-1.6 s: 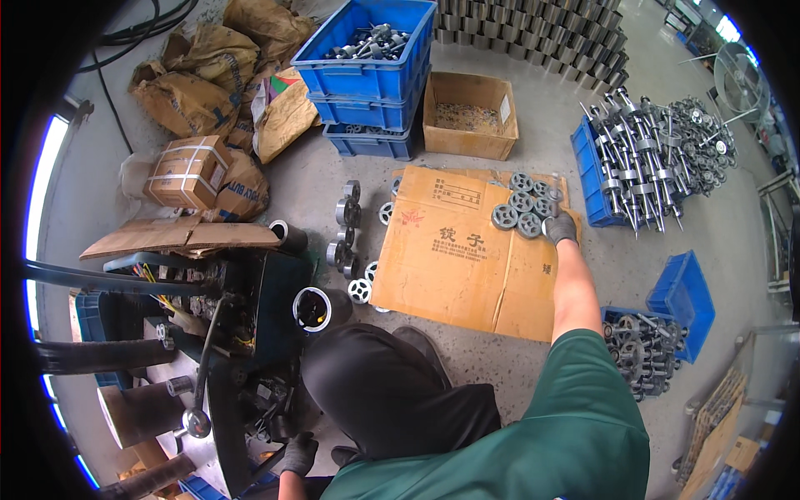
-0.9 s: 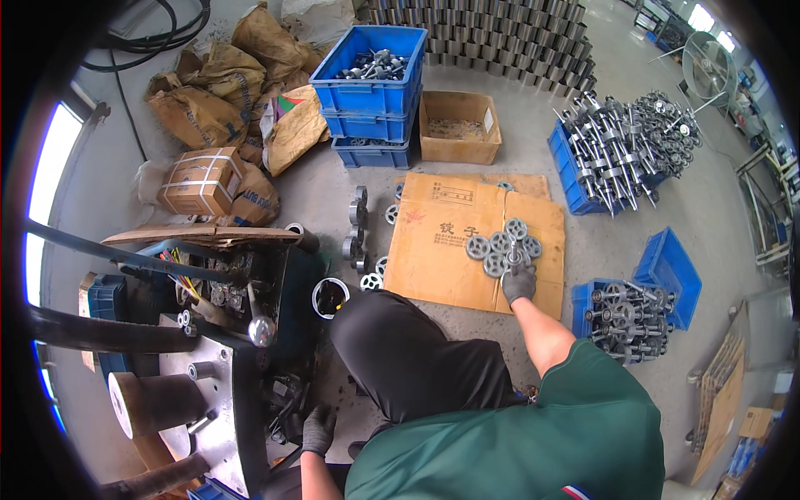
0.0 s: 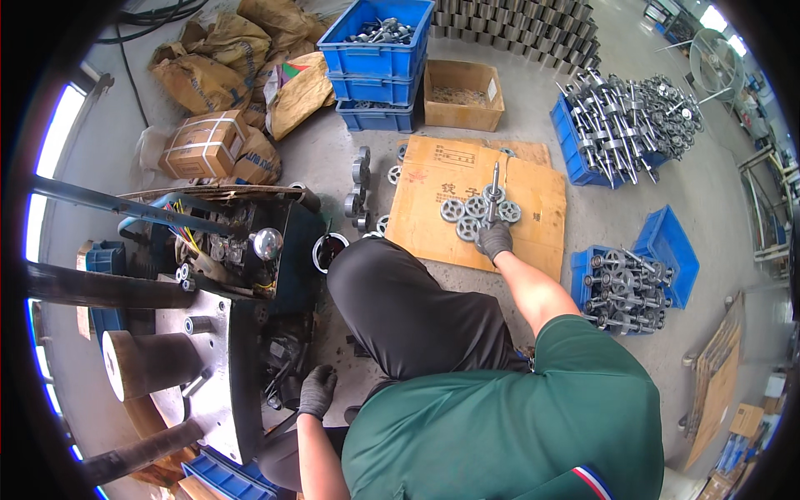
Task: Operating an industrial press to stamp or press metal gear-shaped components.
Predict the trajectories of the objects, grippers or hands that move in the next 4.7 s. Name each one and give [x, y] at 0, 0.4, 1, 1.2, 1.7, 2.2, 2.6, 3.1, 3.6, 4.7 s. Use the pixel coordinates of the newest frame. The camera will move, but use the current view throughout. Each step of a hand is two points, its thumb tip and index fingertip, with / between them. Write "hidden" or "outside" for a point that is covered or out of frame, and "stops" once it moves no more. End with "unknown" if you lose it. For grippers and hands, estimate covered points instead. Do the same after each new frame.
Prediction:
steel shaft with collar: [494, 197] [439, 227] [498, 192] [526, 187] [236, 321] [242, 352] [228, 371] [228, 373] [227, 379] [231, 380]
spoked metal gear wheel: hidden hidden [485, 242] [482, 240] [319, 358] [316, 348] [287, 352] [287, 344] [288, 357] [291, 365]
blue press lever with ball knob: [254, 240] [254, 240] [254, 240] [254, 240] [254, 240] [238, 266] [252, 244] [237, 256] [223, 272] [204, 314]
left hand: [334, 377]/[329, 368] [336, 381]/[332, 373] [340, 373]/[334, 364] [332, 362]/[325, 351] [303, 372]/[283, 338] [290, 342]/[292, 339] [263, 352]/[265, 347] [264, 346]/[272, 342] [269, 358]/[275, 353] [271, 363]/[270, 362]
right hand: [480, 230]/[488, 225] [465, 235]/[465, 223] [477, 228]/[476, 220] [471, 230]/[466, 219] [290, 363]/[293, 335] [264, 277]/[256, 273] [288, 232]/[280, 218] [298, 259]/[275, 242] [285, 261]/[275, 250] [258, 252]/[241, 233]

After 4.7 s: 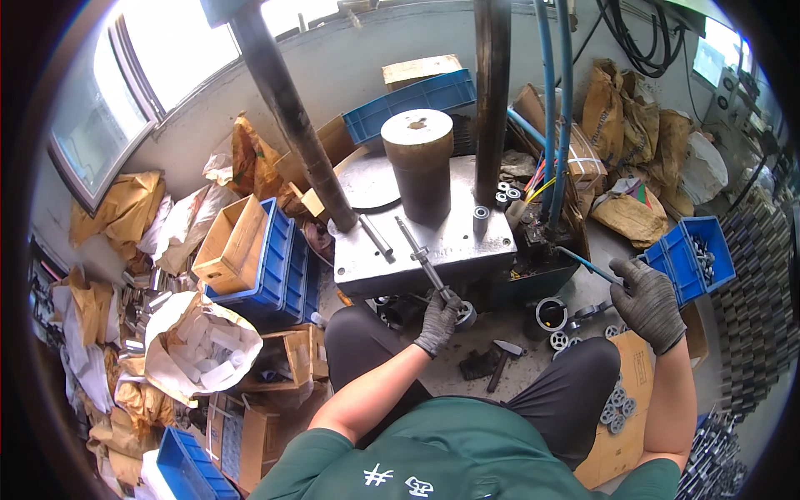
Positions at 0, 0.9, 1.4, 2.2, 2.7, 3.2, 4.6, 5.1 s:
steel shaft with collar: [421, 257] [342, 294] [451, 266] [356, 117] [403, 56] [409, 59] [413, 68] [413, 72]
spoked metal gear wheel: [461, 315] [419, 310] [465, 327] [413, 159] [417, 124] [422, 122] stops
steel sleeve tube: [375, 235] [348, 256] [445, 177] [291, 72] [395, 8] [402, 8] [409, 27] [408, 31]
blue press lever with ball knob: [592, 267] [538, 285] [538, 285] [590, 268] [595, 260] [582, 277] [574, 280] [574, 281]
left hand: [457, 295]/[454, 294] [394, 296]/[396, 292] [465, 311]/[461, 310] [409, 149]/[405, 146] [422, 100]/[417, 100] [425, 93]/[420, 97] [416, 83]/[424, 96] [413, 85]/[422, 94]
right hand: [618, 288]/[616, 267] [355, 269]/[351, 240] [420, 196]/[431, 161] [613, 299]/[607, 276] [606, 314]/[602, 288] [597, 349]/[597, 334] [599, 349]/[608, 350] [600, 349]/[608, 349]

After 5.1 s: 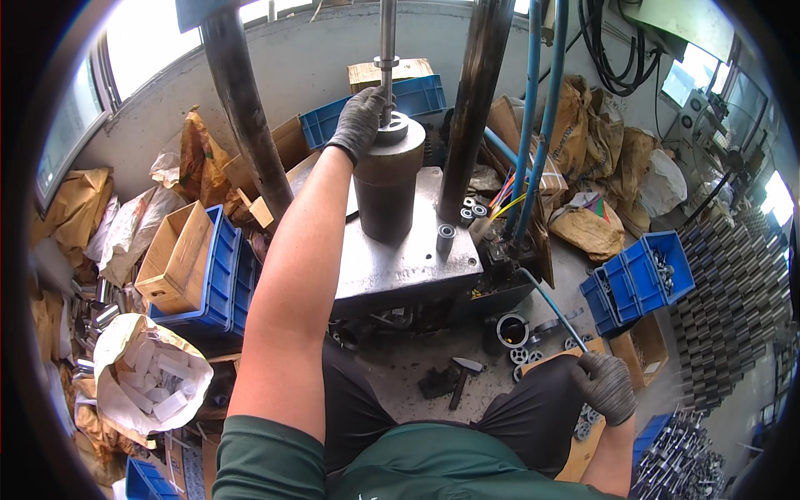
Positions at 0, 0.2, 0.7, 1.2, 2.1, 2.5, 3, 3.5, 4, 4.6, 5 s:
steel sleeve tube: [388, 27] [388, 30] [388, 43] [389, 49] [389, 58] [389, 59] [388, 60] [388, 61] [389, 63] [384, 59] [383, 35]
blue press lever with ball knob: [554, 309] [554, 309] [575, 270] [557, 301] [558, 304] [560, 306] [559, 299] [559, 296] [572, 269] [571, 237] [576, 234]
left hand: [385, 87]/[392, 98] [385, 89]/[393, 99] [381, 95]/[394, 102] [382, 96]/[394, 102] [380, 97]/[391, 97] [380, 98]/[392, 100] [380, 96]/[393, 99] [381, 98]/[393, 100] [381, 96]/[394, 100] [366, 76]/[382, 88] [372, 79]/[376, 80]
right hand: [575, 371]/[582, 370] [576, 370]/[582, 370] [619, 236]/[618, 227] [586, 357]/[581, 342] [586, 359]/[583, 349] [584, 366]/[578, 357] [591, 352]/[584, 340] [592, 351]/[584, 339] [619, 231]/[620, 221] [595, 148]/[610, 133] [580, 151]/[597, 155]

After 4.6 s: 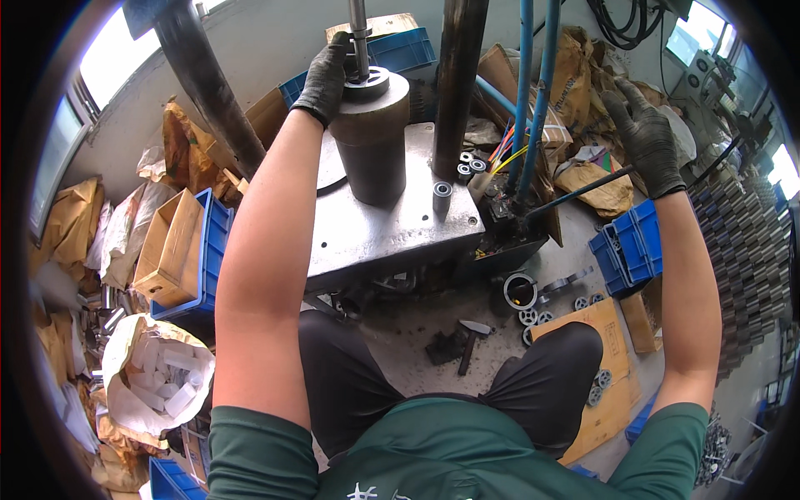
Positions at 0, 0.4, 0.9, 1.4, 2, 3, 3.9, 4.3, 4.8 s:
steel shaft with collar: [360, 44] [356, 41] [357, 47] [357, 47] [357, 47] [303, 27] [332, 14] [345, 7] outside
spoked metal gear wheel: [366, 82] [363, 85] [363, 85] [363, 85] [363, 85] [338, 62] [360, 54] [363, 51] [378, 48]
steel sleeve tube: [356, 14] outside outside outside outside outside outside outside outside
blue press lever with ball knob: [579, 192] [583, 189] [580, 194] [575, 247] [600, 263] [600, 263] [586, 238] [581, 197] [590, 224]
small ring bearing: [442, 189] [442, 189] [435, 189] [441, 199] [471, 261] [381, 92] hidden hidden hidden
left hand: [340, 34]/[360, 46] [345, 36]/[352, 38] [436, 208]/[441, 189] [447, 208]/[445, 198] [432, 193]/[427, 171] [294, 14]/[313, 27] outside/[335, 14] outside/[345, 8] outside
right hand: [602, 95]/[617, 81] [585, 98]/[604, 104] [609, 124]/[605, 108] [599, 266]/[606, 249] [467, 279]/[472, 262] [384, 99]/[387, 93] [612, 239]/[617, 231] [597, 105]/[598, 87] [620, 193]/[620, 166]

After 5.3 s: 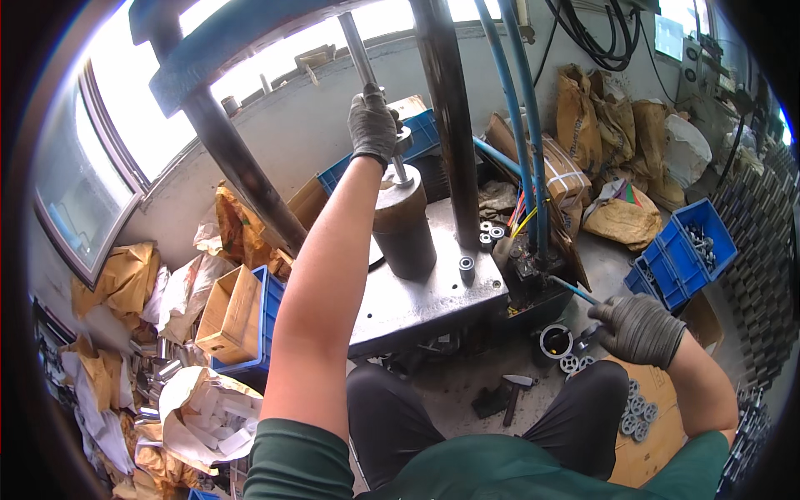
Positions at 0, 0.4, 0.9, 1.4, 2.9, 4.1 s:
blue press lever with ball knob: [578, 291] [582, 304] [583, 307] [580, 297] [581, 307] [580, 307]
right hand: [601, 333]/[598, 317] [612, 355]/[602, 339] [610, 364]/[605, 351] [617, 331]/[612, 315] [612, 362]/[604, 347] [611, 359]/[606, 346]

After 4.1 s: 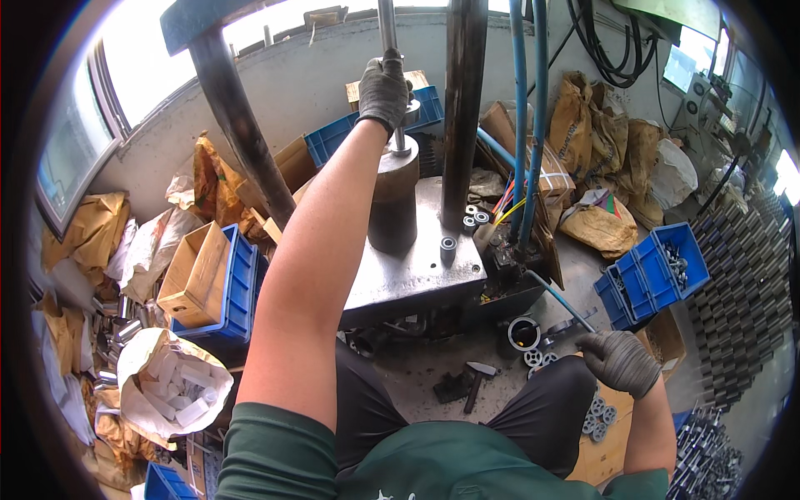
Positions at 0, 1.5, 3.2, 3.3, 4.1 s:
steel shaft with collar: [394, 69] [400, 278] outside outside hidden
spoked metal gear wheel: [404, 112] [425, 302] outside outside hidden
steel sleeve tube: [388, 25] [371, 250] stops
blue press lever with ball knob: [561, 301] [573, 297] hidden hidden [580, 297]
left hand: [393, 48]/[397, 68] [383, 260]/[402, 272] [445, 361]/[446, 360] [445, 362]/[445, 361] [321, 342]/[323, 340]
right hand: [587, 356]/[582, 342] [614, 315]/[628, 293] outside outside [589, 371]/[587, 374]

